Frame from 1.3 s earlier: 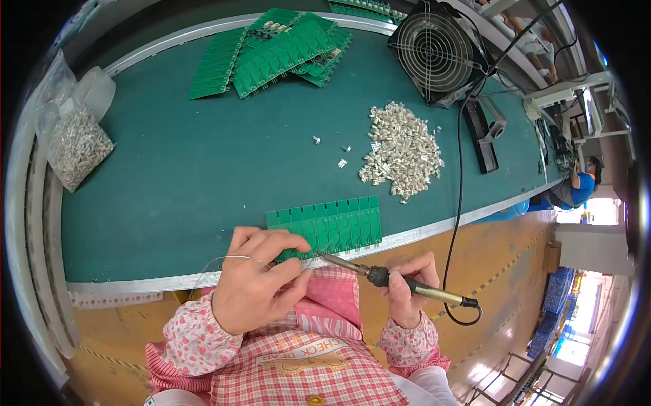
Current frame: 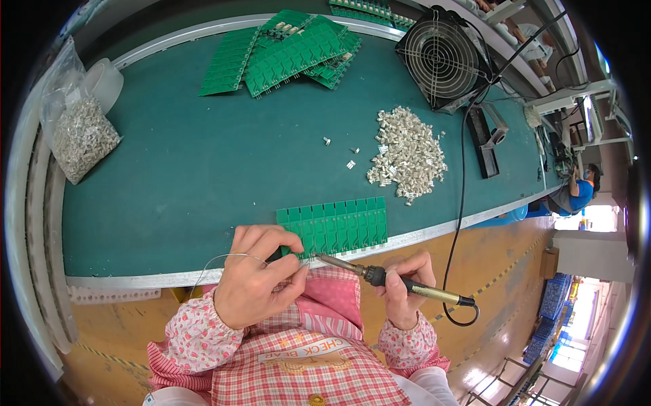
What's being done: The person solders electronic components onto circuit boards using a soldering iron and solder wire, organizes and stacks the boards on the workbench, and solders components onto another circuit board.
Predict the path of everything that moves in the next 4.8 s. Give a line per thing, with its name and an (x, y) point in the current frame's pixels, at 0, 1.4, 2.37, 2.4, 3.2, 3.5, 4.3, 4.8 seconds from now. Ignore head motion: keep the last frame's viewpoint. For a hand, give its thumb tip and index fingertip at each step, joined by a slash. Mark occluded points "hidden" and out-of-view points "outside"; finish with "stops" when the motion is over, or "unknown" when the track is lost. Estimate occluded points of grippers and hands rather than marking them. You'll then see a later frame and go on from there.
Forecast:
soldering iron: (395, 281) (387, 282) (380, 283) (380, 283) (391, 285) (426, 262) (422, 212) (422, 222)
solder wire: (242, 255) (234, 253) (226, 251) (226, 251) (219, 252) (212, 242) (264, 193) (267, 196)
green circuit board panel: (333, 226) (331, 227) (332, 228) (332, 228) (332, 227) (331, 228) (341, 202) (343, 208)
left hand: (297, 270)/(289, 274) (288, 269)/(276, 272) (279, 269)/(266, 275) (279, 269)/(266, 275) (274, 269)/(264, 268) (265, 248)/(261, 248) (277, 218)/(279, 208) (284, 231)/(284, 214)
right hand: (385, 273)/(395, 269) (379, 274)/(389, 270) (368, 275)/(380, 269) (369, 275)/(381, 270) (377, 278)/(388, 272) (409, 256)/(421, 238) (391, 206)/(416, 189) (389, 215)/(415, 199)

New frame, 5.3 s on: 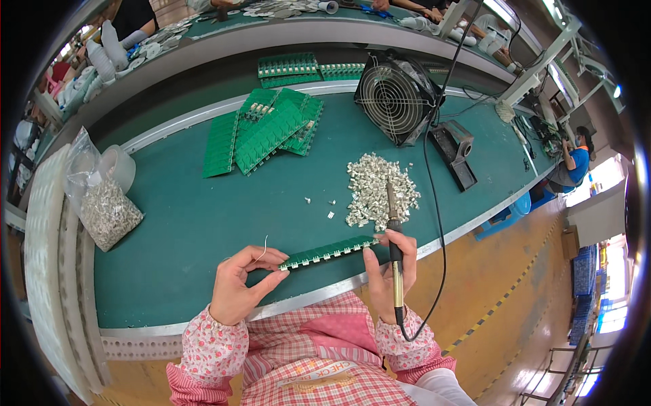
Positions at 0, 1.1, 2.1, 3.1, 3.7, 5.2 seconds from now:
soldering iron: (396, 254) (479, 220) (469, 149) stops
solder wire: (262, 252) hidden (185, 75) (273, 63) (271, 62) hidden
green circuit board panel: (329, 252) (247, 148) stops
stack of green circuit boards: (289, 69) (289, 69) (289, 69) (277, 64) (278, 67) (149, 153)
stack of green circuit boards: (342, 71) (342, 71) (342, 71) (377, 72) (383, 88) (182, 152)
left hand: (284, 275)/(279, 263) (209, 145)/(207, 147) (227, 51)/(227, 73) (278, 97)/(265, 83) (268, 98)/(260, 88) (152, 166)/(129, 155)
right hand: (365, 252)/(387, 232) (481, 209)/(478, 199) (405, 143)/(403, 140) (375, 62)/(366, 56) (397, 85)/(379, 78) (182, 141)/(197, 125)

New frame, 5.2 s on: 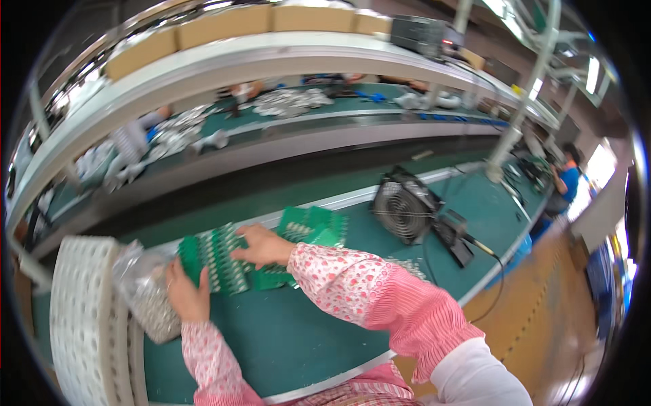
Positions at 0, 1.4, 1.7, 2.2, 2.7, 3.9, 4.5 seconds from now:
soldering iron: (472, 241) (472, 241) (472, 241) (472, 241) (472, 241) (482, 241) (495, 265)
solder wire: hidden (232, 359) (229, 356) (225, 341) (239, 350) (304, 258) (252, 378)
green circuit board panel: (280, 274) (280, 274) (280, 274) (280, 274) (280, 274) (312, 257) (292, 333)
small green circuit board piece: (422, 155) (433, 162) (470, 145) (306, 235) hidden hidden hidden
left hand: (203, 270)/(178, 257) (248, 339)/(251, 330) (249, 335)/(252, 327) (239, 334)/(252, 333) (272, 339)/(271, 336) (328, 273)/(319, 252) (288, 358)/(271, 349)
right hand: (234, 254)/(242, 236) (439, 163)/(423, 149) (467, 151)/(472, 138) (323, 285)/(299, 268) (254, 329)/(255, 313) (492, 252)/(489, 243) (507, 266)/(495, 261)

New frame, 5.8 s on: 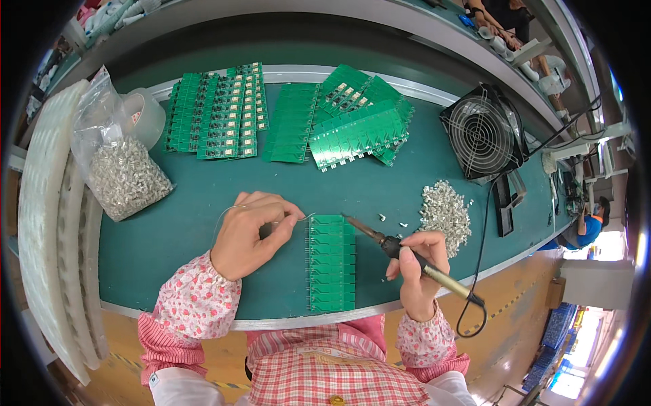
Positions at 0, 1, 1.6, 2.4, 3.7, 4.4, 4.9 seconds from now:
soldering iron: (409, 256) (373, 242) (371, 240) (389, 248) (374, 259) (372, 255) (387, 264)
right hand: (396, 250)/(404, 242) (379, 248)/(393, 245) (382, 241)/(394, 238) (398, 241)/(405, 240) (383, 251)/(394, 250) (382, 250)/(391, 248) (395, 253)/(402, 252)

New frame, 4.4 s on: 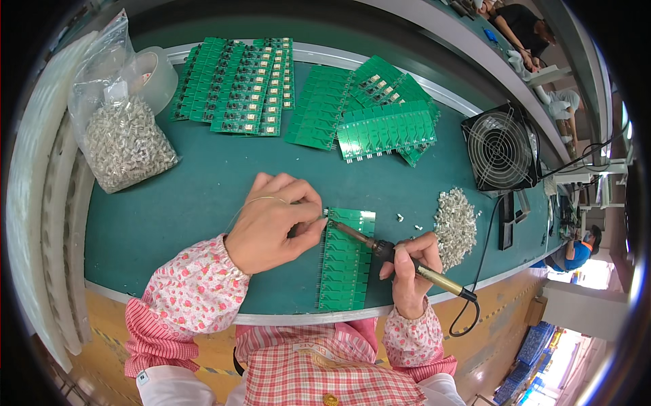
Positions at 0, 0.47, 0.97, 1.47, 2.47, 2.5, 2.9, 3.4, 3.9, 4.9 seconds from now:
soldering iron: (401, 258) (412, 264) (401, 269) (399, 268) (398, 267) (398, 267) (397, 268) (391, 272) (369, 267) (411, 262)
solder wire: (264, 198) (262, 193) (264, 203) (266, 205) (266, 203) (266, 204) (267, 204) (263, 217) (258, 230) (266, 194)
green circuit board panel: (346, 260) (346, 260) (346, 260) (346, 260) (346, 260) (346, 260) (346, 260) (346, 260) (344, 260) (354, 242)
left hand: (317, 226)/(300, 233) (312, 224)/(299, 230) (313, 236)/(297, 242) (314, 238)/(294, 243) (314, 235)/(302, 238) (314, 235)/(302, 238) (315, 234)/(303, 237) (328, 274)/(324, 270) (262, 233)/(251, 240) (311, 230)/(294, 234)
right hand: (396, 250)/(405, 250) (409, 255)/(414, 255) (399, 260)/(405, 260) (396, 259)/(404, 260) (395, 259)/(403, 259) (395, 259)/(403, 259) (394, 259)/(402, 259) (365, 278)/(370, 271) (327, 292)/(356, 258) (414, 259)/(412, 251)

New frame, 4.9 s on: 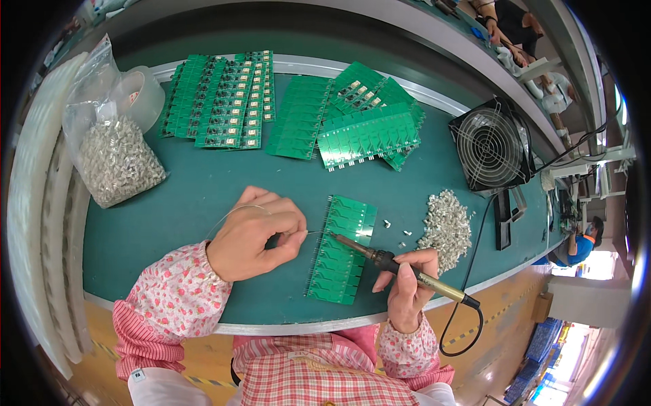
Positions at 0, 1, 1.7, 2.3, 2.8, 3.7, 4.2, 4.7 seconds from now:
soldering iron: (401, 268) (395, 274) (395, 273) (400, 273) (395, 284) stops
left hand: (296, 240)/(279, 245) (300, 238)/(288, 241) (301, 238)/(290, 241) (301, 235)/(290, 238) (301, 249)/(281, 253) (302, 248)/(289, 249) (305, 245)/(292, 248) (306, 243)/(294, 247)
right hand: (403, 265)/(401, 257) (390, 271)/(394, 264) (391, 271)/(393, 262) (397, 271)/(397, 263) (396, 282)/(395, 273) (385, 282)/(389, 274) (389, 279)/(390, 271) (391, 277)/(391, 270)

